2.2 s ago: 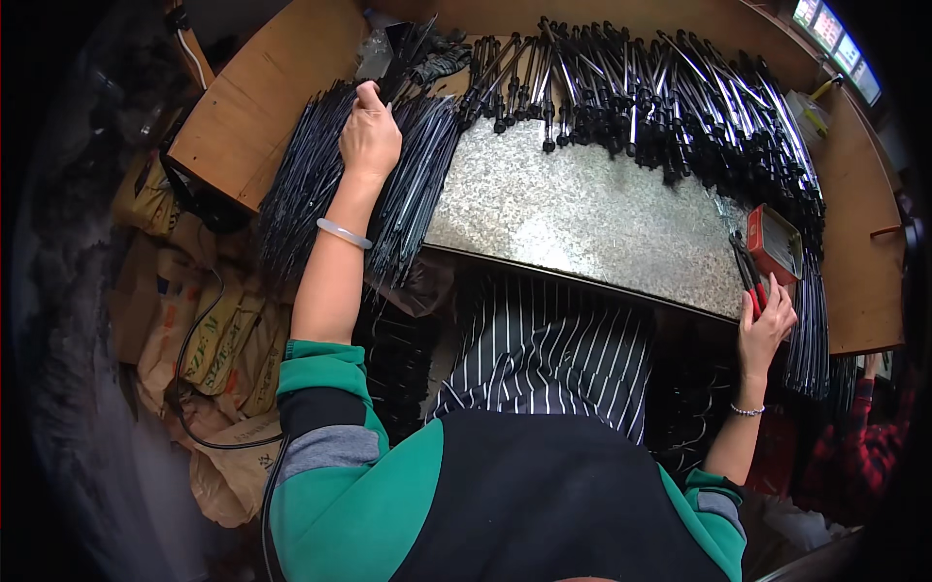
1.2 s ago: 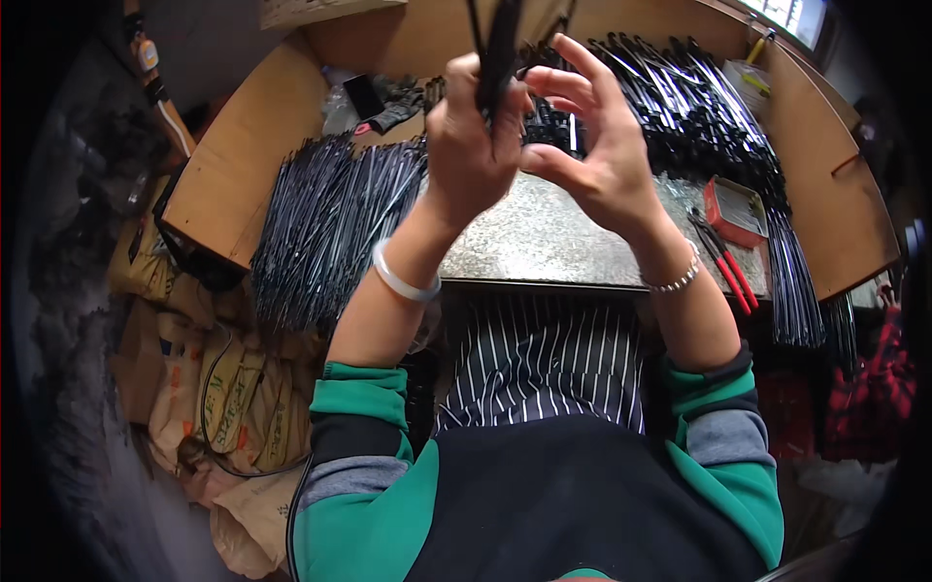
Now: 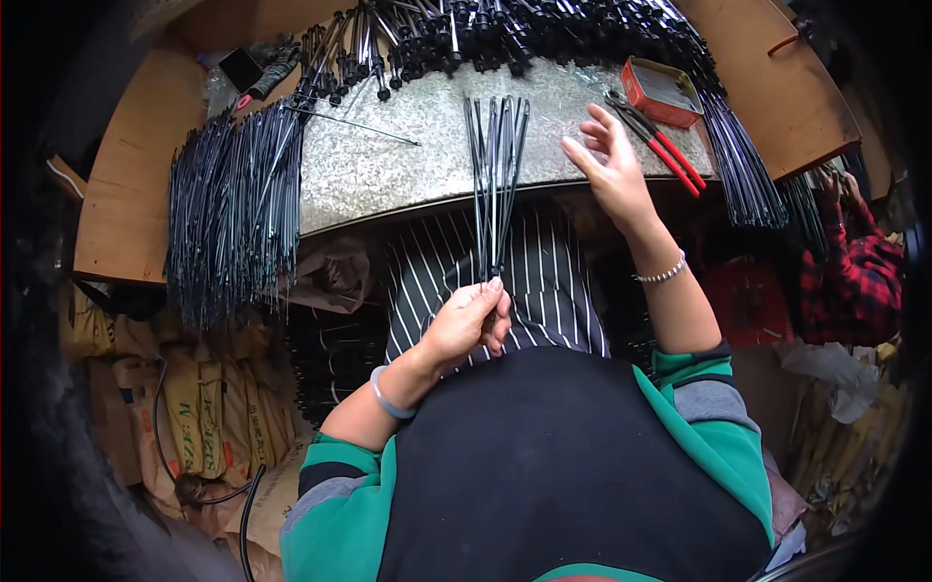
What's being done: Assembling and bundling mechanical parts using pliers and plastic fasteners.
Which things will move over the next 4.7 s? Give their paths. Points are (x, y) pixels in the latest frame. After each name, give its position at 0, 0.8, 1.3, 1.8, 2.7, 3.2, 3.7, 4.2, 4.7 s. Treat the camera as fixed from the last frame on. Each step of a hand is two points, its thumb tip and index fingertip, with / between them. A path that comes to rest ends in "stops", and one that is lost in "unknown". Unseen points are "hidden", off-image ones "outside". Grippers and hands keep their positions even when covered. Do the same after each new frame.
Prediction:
bundle of black umbrella ribs: (494, 189) (510, 195) (533, 134) (524, 136) (514, 133) (572, 67) (534, 60) (504, 40) (522, 36)
single black umbrella rib: (357, 125) (357, 125) (357, 125) (357, 125) (357, 125) (364, 129) (278, 32) (285, 37) (292, 44)
left hand: (498, 283)/(506, 315) (524, 306)/(528, 344) (562, 339)/(557, 325) (528, 81)/(474, 5) (524, 102)/outside (306, 82)/(285, 69) (274, 44)/(287, 48) (310, 139)/(296, 127) (284, 85)/(289, 80)
right hand: (564, 144)/(588, 110) (561, 264)/(560, 274) (575, 267)/(550, 242) (589, 294)/(556, 248) (582, 265)/(543, 238) (629, 167)/(593, 129) (550, 140)/(524, 121) (535, 115)/(503, 105) (539, 105)/(512, 98)

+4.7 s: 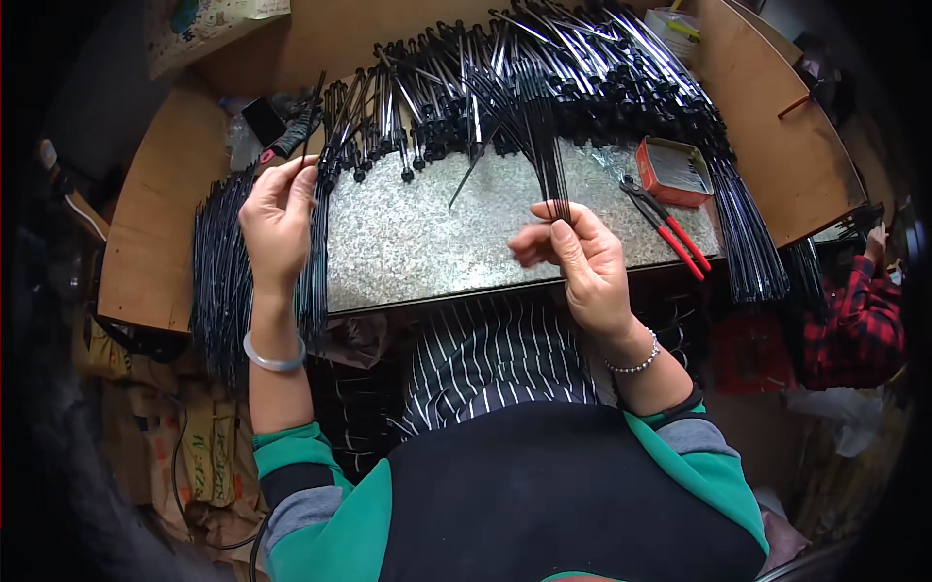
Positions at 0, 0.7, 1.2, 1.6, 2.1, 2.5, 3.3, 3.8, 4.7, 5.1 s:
bundle of black umbrella ribs: (542, 145) (558, 197) (525, 252) (539, 247) stops
thin silver tie wire: hidden hidden hidden hidden hidden hidden hidden (644, 185) (570, 247) (558, 255)
left hand: (307, 176)/(311, 169) (481, 107)/(501, 109) (533, 224)/(538, 215) (532, 238)/(541, 210) (539, 260)/(536, 232) (532, 245)/(570, 238) (538, 254)/(586, 246) (539, 251)/(580, 246) (547, 251)/(583, 251) (551, 257)/(581, 257)
right hand: (556, 223)/(530, 210) (612, 296)/(578, 288) (570, 322)/(569, 311) (532, 232)/(525, 217) (529, 241)/(519, 226) (550, 238)/(545, 226) (665, 161)/(667, 154) (644, 187)/(640, 178) (591, 256)/(583, 240) (588, 259)/(581, 245)

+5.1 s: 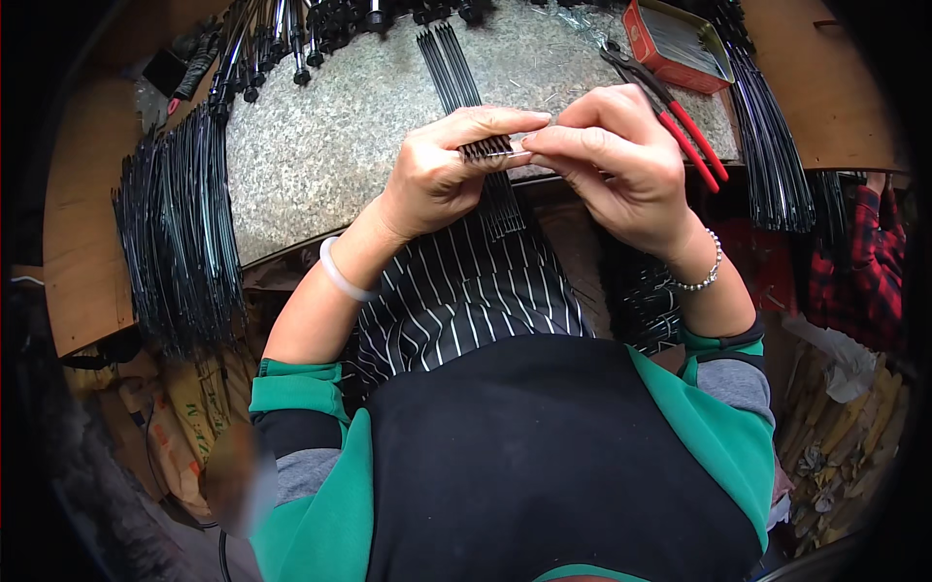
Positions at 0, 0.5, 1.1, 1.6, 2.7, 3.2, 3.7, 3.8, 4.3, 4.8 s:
bundle of black umbrella ribs: (475, 140) (474, 140) (473, 139) (489, 138) (401, 284) (408, 290) (411, 293) (410, 296) (500, 136) (522, 152)
thin silver tie wire: (502, 156) (493, 159) (482, 158) (480, 233) (340, 415) (334, 418) (331, 418) (334, 423) (396, 341) (475, 242)
thin silver tie wire: hidden hidden (509, 164) (491, 242) (498, 159) (484, 166) (490, 169) (485, 168) (502, 48) (529, 90)
left hand: (501, 155)/(544, 156) (497, 161)/(540, 151) (501, 167)/(521, 152) (498, 198)/(517, 126) (416, 377)/(431, 289) (407, 383)/(430, 305) (411, 385)/(429, 309) (410, 387)/(429, 311) (516, 227)/(523, 161) (287, 30)/(266, 41)
right hand: (554, 160)/(539, 140) (536, 166)/(523, 144) (519, 169)/(515, 146) (533, 212)/(518, 202) (533, 183)/(521, 165) (526, 188)/(509, 172) (522, 189)/(503, 167) (523, 193)/(496, 166) (466, 263)/(446, 200) (482, 197)/(463, 181)

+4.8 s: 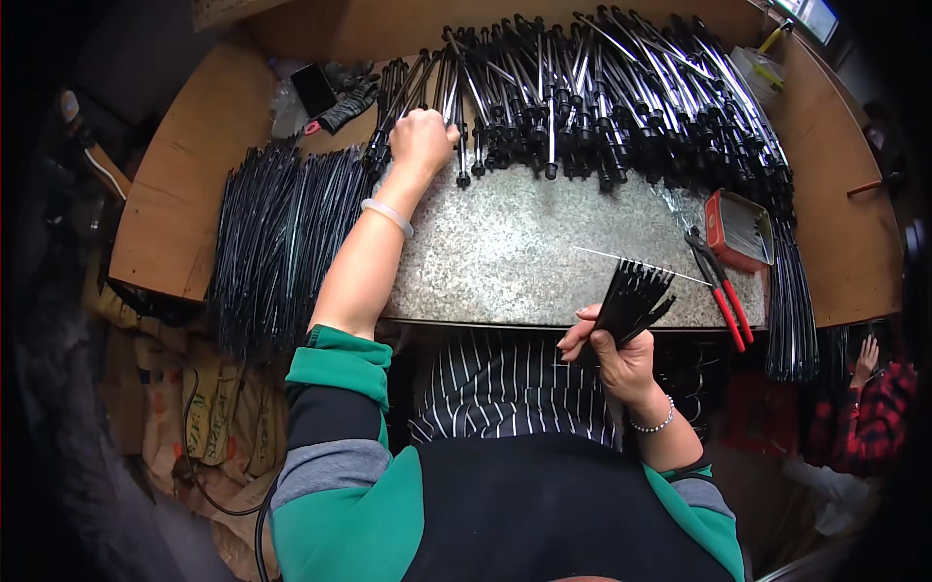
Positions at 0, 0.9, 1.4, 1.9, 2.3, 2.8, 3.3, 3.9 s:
bundle of black umbrella ribs: (628, 308) (606, 318) (600, 302) (586, 310) (588, 306) (592, 306) (587, 307) (584, 301)
umbrella shaft with black hubs: (421, 99) (536, 321) (551, 331) (559, 328) (570, 331) stops
thin silver tie wire: (644, 266) (617, 262) (601, 236) (597, 254) (617, 246) (625, 258) (615, 256) (610, 247)
left hand: (452, 123)/(430, 122) (531, 252)/(552, 190) (549, 265)/(555, 198) (549, 264)/(567, 221) (553, 240)/(596, 222) (582, 264)/(580, 224) (569, 267)/(576, 232) (579, 276)/(594, 238)
right hand: (595, 334)/(581, 317) (587, 349)/(563, 334) (584, 340)/(556, 320) (576, 332)/(558, 303) (574, 321)/(556, 294) (576, 323)/(582, 292) (584, 314)/(576, 272) (572, 309)/(576, 288)

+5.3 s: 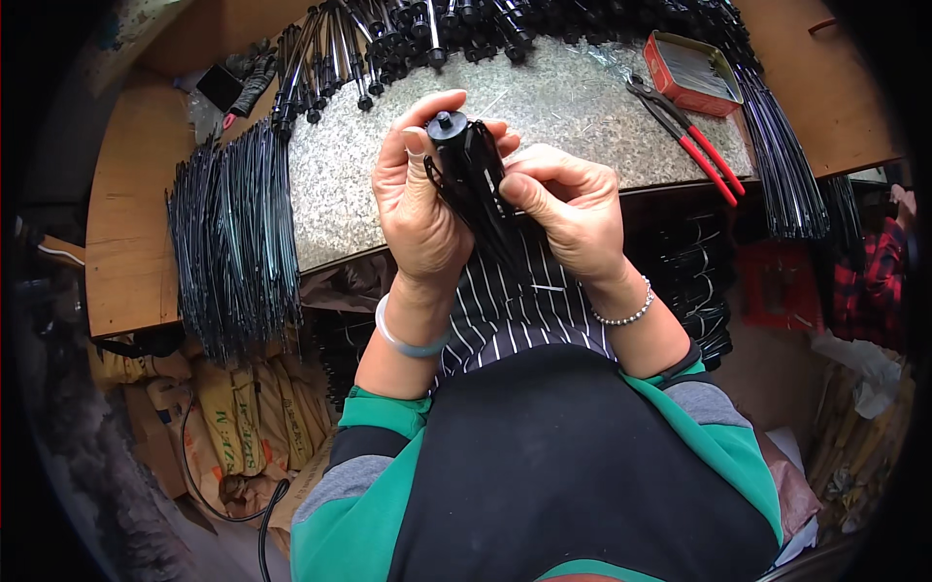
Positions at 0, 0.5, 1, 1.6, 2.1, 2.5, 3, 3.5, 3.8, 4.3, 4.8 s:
red-handled pliers: (686, 137) (686, 137) (686, 137) (676, 119) (573, 192) (547, 199) (542, 215) (553, 259) (558, 256) (547, 211) (615, 129)
bundle of black umbrella ribs: (481, 196) (455, 199) (453, 239) (406, 212) (413, 193) (413, 198) (414, 211) (424, 210) (427, 212) (436, 209) (372, 203)
umbrella shaft with black hubs: (488, 211) (470, 217) (454, 229) (426, 227) (414, 190) (413, 196) (415, 206) (424, 205) (427, 206) (436, 203) (406, 228)
thin silver tie wire: (488, 150) (463, 125) (490, 203) (430, 189) (444, 164) (441, 170) (442, 189) (451, 193) (455, 194) (460, 192) hidden
left hand: (398, 133)/(457, 96) (338, 143)/(457, 91) (504, 196)/(486, 163) (454, 170)/(458, 146) (451, 156)/(450, 138) (447, 170)/(453, 151) (463, 177)/(469, 159) (476, 185)/(478, 162) (483, 188)/(480, 157) (479, 190)/(485, 162) (375, 137)/(397, 83)
right hand: (501, 187)/(499, 181) (485, 225)/(468, 212) (486, 256)/(508, 160) (683, 138)/(700, 138) (621, 262)/(625, 231) (600, 265)/(607, 224) (610, 285)/(593, 233) (598, 329)/(579, 283) (607, 339)/(573, 281) (597, 255)/(581, 204) (637, 173)/(647, 140)

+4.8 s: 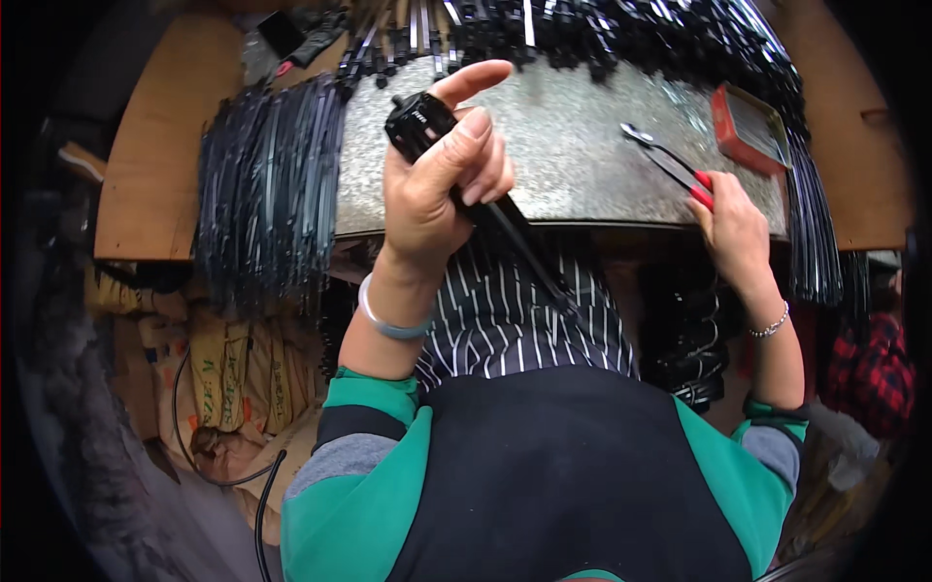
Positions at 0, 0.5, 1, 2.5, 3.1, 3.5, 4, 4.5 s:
red-handled pliers: (673, 164) (743, 174) stops
bundle of black umbrella ribs: (459, 178) (660, 141) (556, 100) (572, 92) (602, 93) (601, 94) (597, 96) (586, 92)
umbrella shaft with black hubs: (488, 211) (731, 109) (506, 17) outside (565, 3) (564, 10) (579, 15) (575, 0)
thin silver tie wire: hidden hidden (547, 20) outside (616, 20) (618, 32) (609, 37) (605, 10)
left hand: (485, 113)/(509, 68) (616, 202)/(635, 214) (604, 42)/outside (608, 31)/outside (600, 24)/outside (606, 45)/outside (626, 58)/outside (631, 36)/outside
right hand: (685, 209)/(700, 181) (669, 106)/(643, 58) (593, 157)/(668, 49) (589, 89)/(619, 62) (612, 114)/(618, 93) (606, 117)/(607, 78) (596, 123)/(616, 68) (590, 103)/(631, 39)

